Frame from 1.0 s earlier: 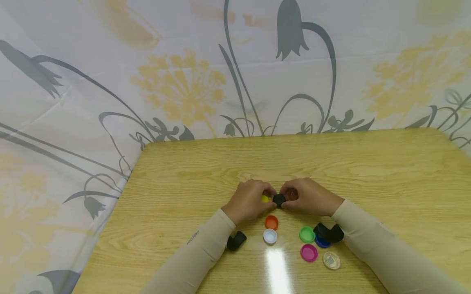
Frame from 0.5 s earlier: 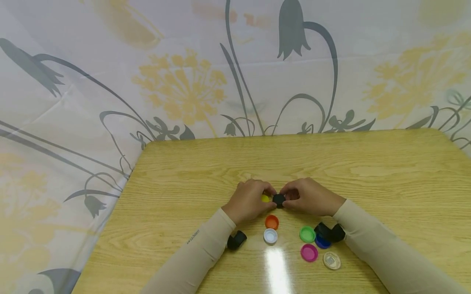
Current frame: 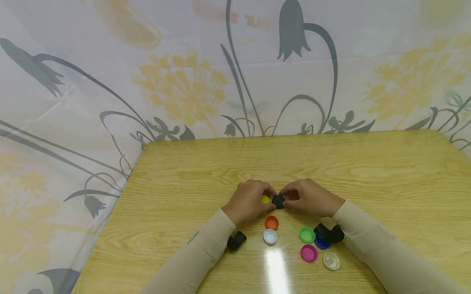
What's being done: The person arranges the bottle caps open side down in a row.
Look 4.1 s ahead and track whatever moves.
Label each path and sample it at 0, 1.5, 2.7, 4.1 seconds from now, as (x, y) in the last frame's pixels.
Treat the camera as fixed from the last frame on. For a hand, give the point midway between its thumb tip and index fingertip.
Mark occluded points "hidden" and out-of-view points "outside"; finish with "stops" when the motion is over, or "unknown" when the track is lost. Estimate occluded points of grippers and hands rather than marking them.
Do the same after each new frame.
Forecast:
left hand: (278, 201) (270, 235) stops
right hand: (282, 199) (280, 236) (278, 242) (279, 241)

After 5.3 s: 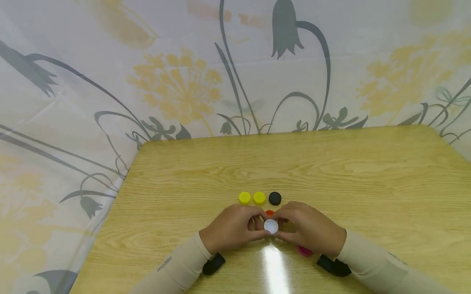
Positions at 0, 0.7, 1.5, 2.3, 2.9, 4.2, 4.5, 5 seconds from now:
white bottle cap with blue logo: (271, 226) (271, 216) (271, 211) (271, 213) (272, 214) (279, 201) (284, 193) (291, 186)
left hand: (271, 229) (272, 217) (272, 213) (272, 214) (272, 215) (279, 204) (285, 196) (295, 188)
right hand: (273, 230) (274, 218) (272, 212) (273, 210) (274, 211) (281, 202) (286, 194) (294, 187)

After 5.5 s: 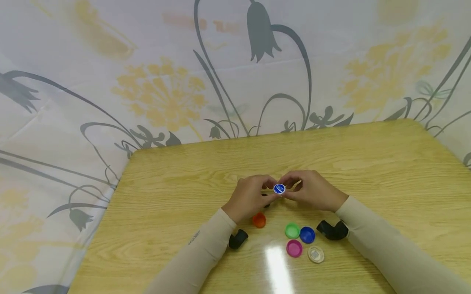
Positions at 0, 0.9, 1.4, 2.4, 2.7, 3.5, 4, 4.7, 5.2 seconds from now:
white bottle cap with blue logo: (280, 189) (279, 197) stops
orange bottle cap: (259, 220) (259, 220) (259, 220) (259, 220) (259, 220) (258, 220) (259, 217) (262, 211) (264, 211)
left hand: (282, 191) (280, 199) (279, 200) (266, 194) (261, 207) (260, 220) (261, 216) (264, 212) (266, 208)
right hand: (282, 191) (281, 198) (281, 199) (278, 194) (270, 206) (265, 222) (266, 217) (268, 209) (268, 209)

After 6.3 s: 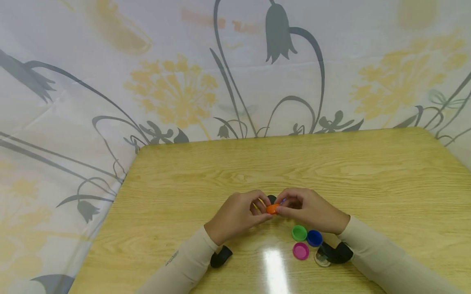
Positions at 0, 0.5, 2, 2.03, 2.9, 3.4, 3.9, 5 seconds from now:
orange bottle cap: (272, 209) (275, 208) (295, 187) (296, 187) (300, 197) stops
left hand: (272, 212) (275, 212) (295, 189) (296, 188) (299, 198) (298, 200) (299, 200) (297, 206)
right hand: (276, 208) (278, 208) (296, 189) (297, 189) (300, 199) (300, 201) (302, 202) (305, 211)

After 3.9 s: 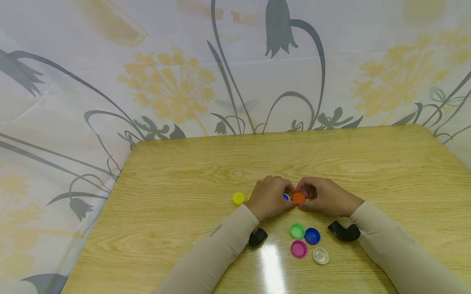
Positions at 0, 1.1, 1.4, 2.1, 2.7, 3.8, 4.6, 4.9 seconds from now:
green bottle cap: (297, 231) (297, 231) (297, 231) (297, 231) (296, 231) (297, 212) (297, 203) (299, 201)
left hand: (298, 198) (296, 204) (295, 218) (295, 227) (295, 228) (296, 213) (298, 202) (299, 201)
right hand: (300, 200) (303, 209) (302, 222) (301, 231) (299, 230) (299, 214) (302, 199) (305, 196)

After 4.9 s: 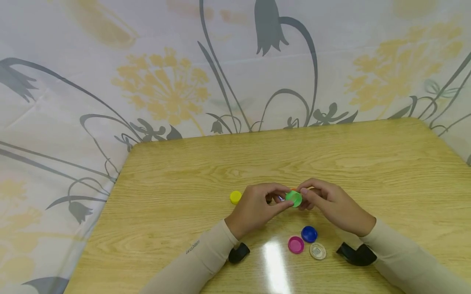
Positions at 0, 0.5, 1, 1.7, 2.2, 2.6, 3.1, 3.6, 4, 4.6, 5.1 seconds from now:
green bottle cap: (294, 198) (295, 200) (294, 199) (295, 193) (298, 189) (302, 187) (309, 183) (310, 188) (310, 192) stops
left hand: (294, 198) (295, 200) (293, 201) (293, 193) (297, 190) (302, 188) (308, 183) (310, 188) (308, 191) stops
right hand: (300, 192) (298, 194) (298, 198) (298, 194) (301, 190) (304, 187) (309, 184) (311, 189) (311, 193) stops

